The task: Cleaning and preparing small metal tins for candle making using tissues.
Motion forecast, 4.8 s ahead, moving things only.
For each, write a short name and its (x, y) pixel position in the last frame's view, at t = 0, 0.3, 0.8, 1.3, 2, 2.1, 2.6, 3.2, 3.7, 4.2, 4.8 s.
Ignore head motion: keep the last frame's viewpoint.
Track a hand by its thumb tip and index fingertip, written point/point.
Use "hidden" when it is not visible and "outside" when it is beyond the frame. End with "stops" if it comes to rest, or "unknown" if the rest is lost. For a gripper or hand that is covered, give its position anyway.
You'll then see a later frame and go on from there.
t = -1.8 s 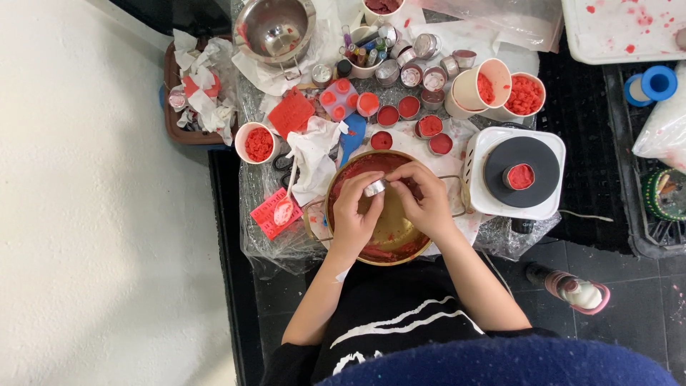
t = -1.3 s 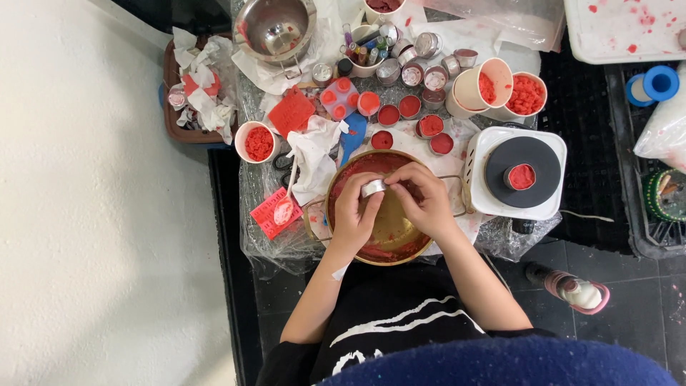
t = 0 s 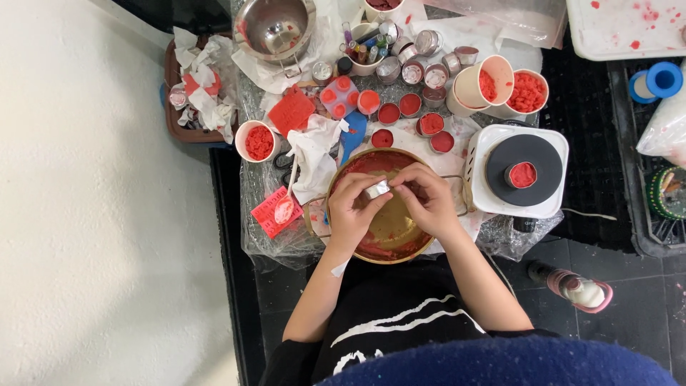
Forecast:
left hand: (390, 195)/(382, 177) (386, 195)/(378, 177) (386, 197)/(379, 178) (389, 200)/(382, 183) (388, 201)/(368, 176) (390, 201)/(375, 186) (382, 195)/(371, 179) stops
right hand: (398, 188)/(395, 183) (397, 193)/(392, 189) (393, 191)/(389, 185) (400, 183)/(396, 178) (396, 185)/(396, 182) (396, 185)/(392, 179) (405, 174)/(402, 175) (394, 184)/(398, 182) stops

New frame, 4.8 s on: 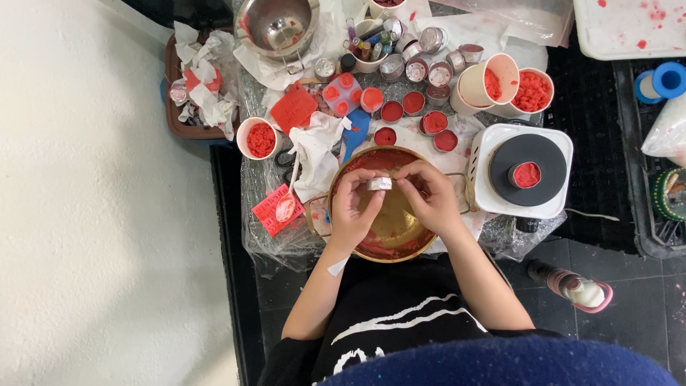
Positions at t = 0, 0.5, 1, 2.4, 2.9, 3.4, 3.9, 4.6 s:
small metal tin of red wax: (379, 183) (379, 184) (381, 185) (378, 180) (382, 184) (363, 177) (382, 195) hidden
white tissue: (315, 153) (315, 153) (315, 153) (315, 153) (315, 153) (315, 153) (315, 153) (388, 192)
left hand: (383, 194)/(374, 175) (383, 194)/(375, 176) (385, 194)/(374, 173) (383, 195)/(374, 163) (385, 197)/(386, 171) (367, 186)/(354, 170) (366, 194)/(368, 186) (367, 205)/(365, 191)
right hand: (400, 183)/(400, 177) (401, 188)/(399, 182) (400, 183)/(400, 177) (402, 181)/(406, 182) (395, 186)/(398, 179) (409, 178)/(394, 160) (392, 197)/(377, 177) (394, 199)/(389, 173)

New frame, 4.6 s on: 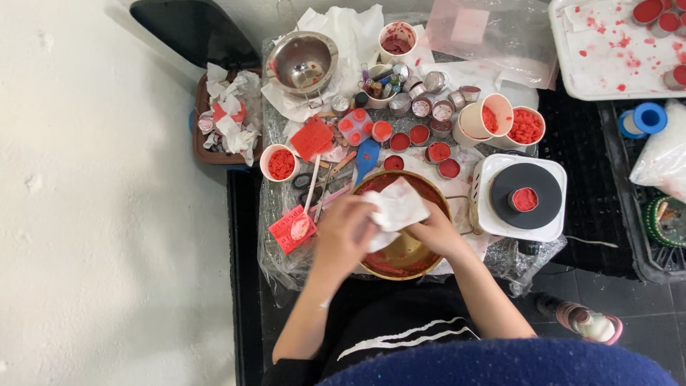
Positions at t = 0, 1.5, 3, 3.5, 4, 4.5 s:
small metal tin of red wax: hidden hidden (553, 171) (545, 183) stops
white tissue: (394, 209) (399, 217) (373, 219) (369, 191) (374, 204) (375, 216)
small metal tin of red wax: (438, 152) (438, 152) (438, 152) (438, 152) (414, 174) (390, 196)
left hand: (375, 226)/(373, 212) (379, 228)/(382, 221) (369, 228)/(362, 215) (366, 204)/(366, 180) (372, 210)/(371, 192) (366, 213)/(368, 184)
right hand: (399, 222)/(394, 198) (408, 225)/(402, 223) (544, 176)/(560, 152) (524, 169)/(536, 148) (432, 164)/(440, 149) (402, 207)/(391, 185)

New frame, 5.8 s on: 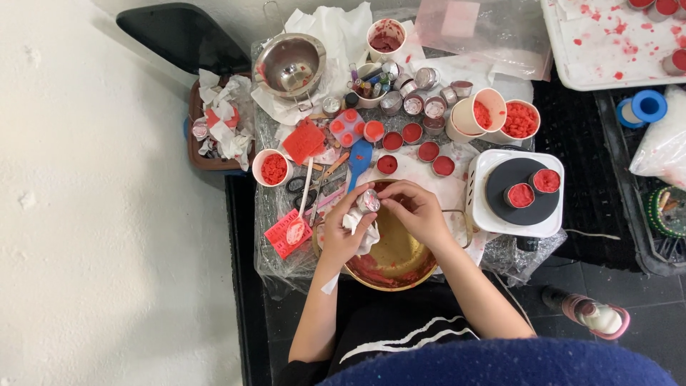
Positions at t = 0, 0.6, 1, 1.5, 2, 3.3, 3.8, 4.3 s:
white tissue: (361, 228) (360, 230) (363, 228) (357, 233) (368, 234) (365, 241) stops
small metal tin of red wax: (369, 200) (366, 201) (366, 195) (358, 201) (366, 204) (364, 215) stops
left hand: (375, 215)/(367, 186) (372, 215)/(366, 184) (371, 209)/(363, 177) (348, 206)/(358, 186) (362, 209)/(370, 188) (351, 207)/(371, 203) stops

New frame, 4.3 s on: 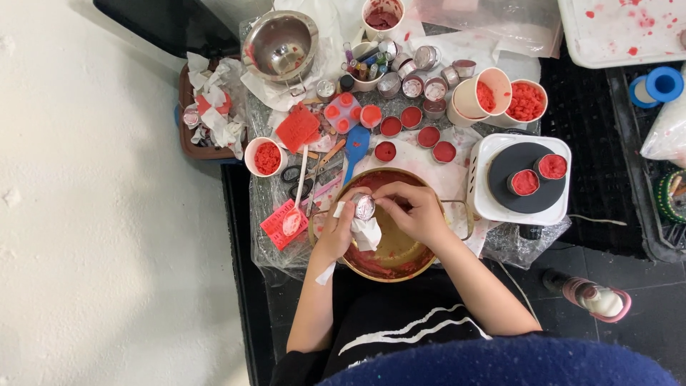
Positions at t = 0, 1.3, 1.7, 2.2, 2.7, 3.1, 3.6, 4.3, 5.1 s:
left hand: (349, 199)/(370, 194) (350, 201)/(370, 195) (352, 202)/(371, 198) (355, 203)/(369, 189) (367, 209)/(368, 188) stops

